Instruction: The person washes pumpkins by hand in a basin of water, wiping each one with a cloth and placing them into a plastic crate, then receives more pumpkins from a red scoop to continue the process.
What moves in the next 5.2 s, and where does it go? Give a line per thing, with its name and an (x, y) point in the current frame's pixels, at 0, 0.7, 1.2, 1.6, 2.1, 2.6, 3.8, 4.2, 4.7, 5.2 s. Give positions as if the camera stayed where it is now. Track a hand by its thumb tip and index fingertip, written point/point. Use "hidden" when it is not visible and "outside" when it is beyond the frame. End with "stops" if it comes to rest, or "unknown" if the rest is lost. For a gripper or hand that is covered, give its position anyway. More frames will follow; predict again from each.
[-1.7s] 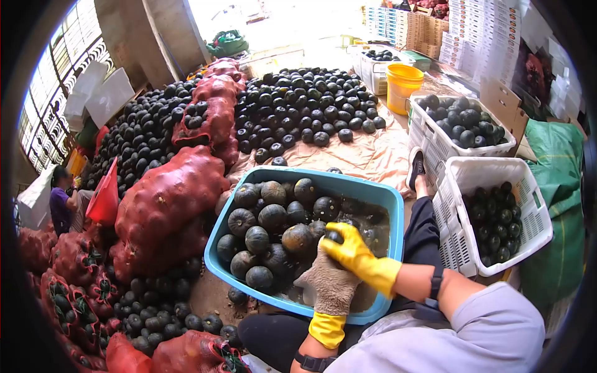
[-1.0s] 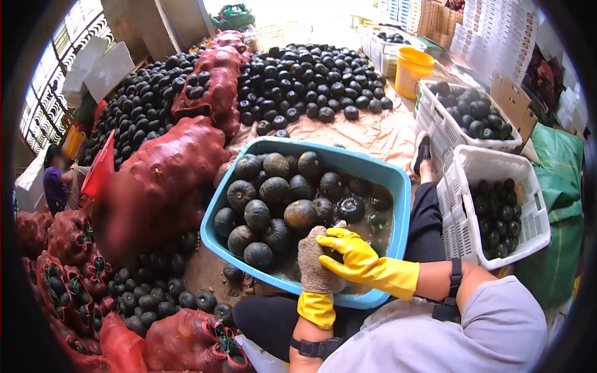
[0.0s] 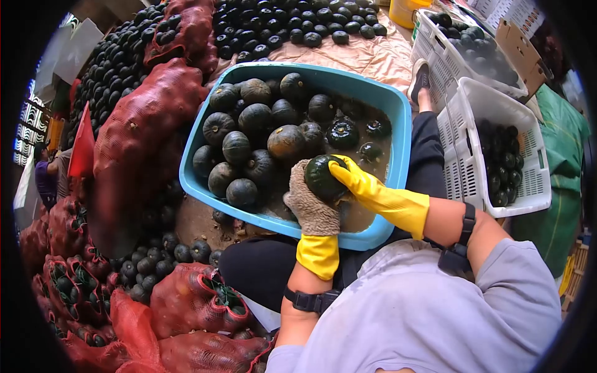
beige cloth: (310, 205) (307, 200) (309, 197) (317, 191) (311, 188) (328, 195) (306, 199) (310, 208) (311, 201) (326, 187)
dark green pumpkin: (326, 177) (342, 186) (382, 168) (502, 102) hidden hidden hidden hidden hidden hidden
dark green pumpkin: (342, 134) (342, 134) (342, 134) (342, 134) (338, 179) (344, 147) (339, 185) (350, 185) hidden hidden
muddy brownish-green pumpkin: (285, 143) (285, 143) (285, 143) (285, 143) (285, 143) (285, 143) (285, 143) (285, 143) (285, 143) (326, 131)
left hand: (339, 178)/(313, 162) (325, 172)/(313, 178) (290, 171)/(306, 161) (307, 160)/(312, 158) (327, 164)/(320, 157) (357, 180)/(328, 148) (348, 191)/(331, 157) (348, 198)/(323, 177) (301, 177)/(311, 166) (349, 179)/(342, 173)
right hand: (330, 164)/(326, 159) (349, 156)/(324, 180) (400, 137)/(362, 160) (342, 124)/(345, 104) (333, 193)/(328, 160) (335, 154)/(347, 127) (343, 200)/(329, 160) (353, 189)/(343, 173) (287, 167)/(274, 146) (344, 161)/(334, 147)

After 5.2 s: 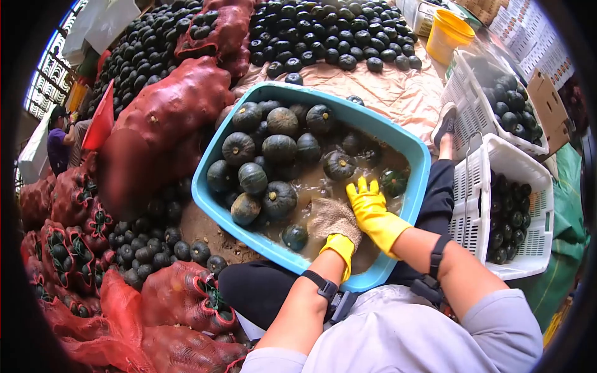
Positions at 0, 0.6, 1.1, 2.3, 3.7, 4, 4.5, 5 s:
beige cloth: (333, 220) (334, 237) (317, 226) (318, 240) (311, 243) (299, 246) (310, 243) (305, 241)
green pumpkin with orange patch: hidden (358, 210) (335, 225) (346, 214) (341, 215) (334, 228) (345, 210) (344, 224)
left hand: (356, 217)/(351, 209) (363, 231)/(355, 211) (341, 204)/(341, 190) (351, 233)/(331, 200) (349, 231)/(325, 205) (341, 230)/(328, 212) (343, 228)/(320, 193) (338, 228)/(328, 213)
right hand: (354, 201)/(348, 185) (358, 211)/(352, 195) (326, 238)/(331, 207) (339, 227)/(344, 201) (340, 224)/(343, 202) (330, 247)/(332, 211) (347, 213)/(346, 184) (343, 215)/(331, 200)

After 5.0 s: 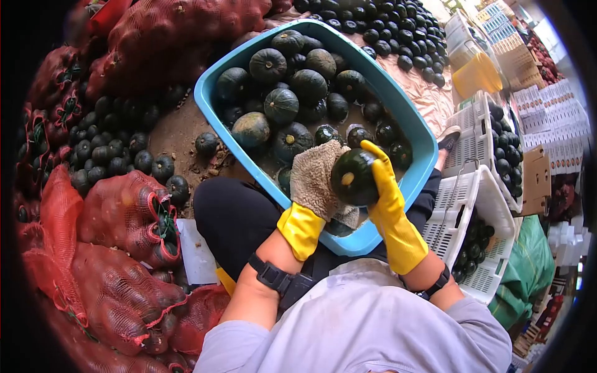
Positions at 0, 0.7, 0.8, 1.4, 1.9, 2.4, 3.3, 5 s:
green pumpkin with orange patch: (356, 177) (352, 171) (352, 179) (355, 193) (368, 196) (378, 172) (340, 107) (352, 85)
left hand: (356, 177)/(352, 157) (355, 169)/(351, 138) (347, 175)/(345, 150) (350, 201)/(357, 159) (348, 169)/(331, 157) (320, 142)/(326, 142) (328, 151)/(328, 148) (320, 168)/(337, 140)
right hand: (376, 163)/(362, 146) (343, 179)/(361, 147) (341, 193)/(358, 153) (362, 207)/(361, 167) (381, 183)/(394, 156) (367, 188)/(382, 166) (334, 106)/(345, 96) (334, 193)/(346, 159)

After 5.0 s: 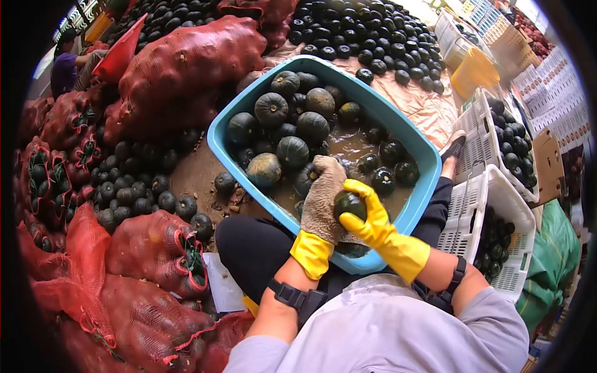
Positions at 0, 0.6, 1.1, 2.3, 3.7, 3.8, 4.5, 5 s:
beige cloth: (323, 200) (320, 206) (323, 211) (338, 215) (335, 212) (331, 215) stops
dark green ribbed pumpkin: (350, 207) (353, 204) (353, 191) hidden hidden hidden hidden hidden
small dark green pumpkin: hidden hidden hidden (366, 194) (352, 191) (352, 193) (350, 197) (351, 203)
left hand: (327, 197)/(339, 169) (364, 211)/(361, 180) (357, 198)/(344, 177) (350, 194)/(343, 185) (368, 215)/(366, 181) (366, 222)/(367, 187) (375, 214)/(356, 184) (374, 220)/(360, 189)
right hand: (341, 218)/(348, 187) (356, 187)/(356, 169) (363, 182)/(354, 177) (367, 184)/(380, 166) (344, 187)/(345, 172) (341, 194)/(343, 177) (347, 195)/(350, 179) (344, 215)/(352, 181)

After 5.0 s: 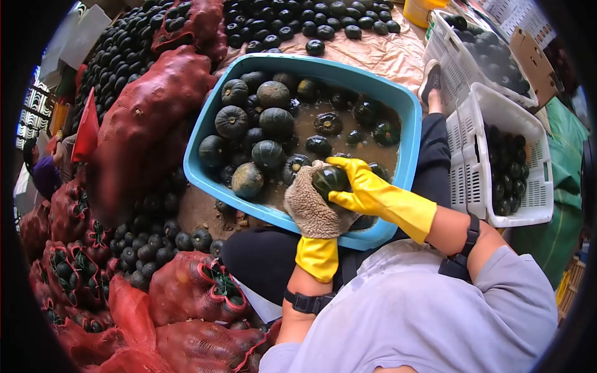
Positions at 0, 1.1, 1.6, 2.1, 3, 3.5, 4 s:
beige cloth: (312, 207) (310, 183) (314, 195) (317, 194) (316, 194) (302, 199) (303, 200)
small dark green pumpkin: (330, 183) (535, 134) hidden hidden hidden hidden hidden
dark green pumpkin: (377, 173) (377, 173) (364, 171) (338, 167) (335, 172) (329, 193) (324, 185)
left hand: (359, 192)/(331, 166) (361, 192)/(341, 173) (326, 178)/(318, 171) (332, 176)/(328, 153) (345, 176)/(325, 156) (345, 191)/(320, 162) (347, 191)/(312, 163)
right hand: (330, 196)/(325, 159) (448, 116)/(438, 110) (353, 187)/(357, 165) (323, 181)/(326, 155) (331, 183)/(328, 152) (329, 204)/(323, 165) (335, 180)/(326, 163)

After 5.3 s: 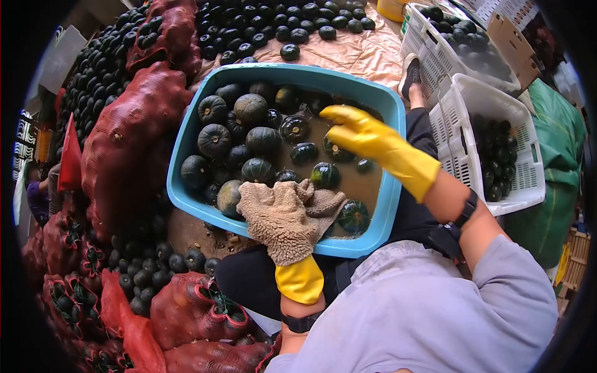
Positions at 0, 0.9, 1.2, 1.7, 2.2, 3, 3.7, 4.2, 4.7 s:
beige cloth: (285, 217) (277, 203) (295, 205) (304, 208) (291, 215) (284, 216) (289, 215) (304, 212) (292, 212)
dark green pumpkin: (340, 146) (316, 195) (325, 185) (324, 157) (317, 189) (317, 195) (314, 197) (417, 124) hidden
left hand: (304, 187)/(308, 187) (308, 173)/(292, 163) (325, 177)/(306, 159) (331, 182)/(307, 157) (328, 192)/(304, 174) (326, 201)/(299, 175) (331, 203)/(299, 178) (264, 184)/(285, 187) (267, 183)/(276, 177)
right hand: (332, 131)/(324, 116) (311, 192)/(299, 173) (308, 191)/(308, 172) (307, 177)/(303, 157) (308, 176)/(301, 161) (315, 196)/(306, 180) (318, 214)/(299, 177) (435, 129)/(423, 113) (348, 222)/(344, 201)

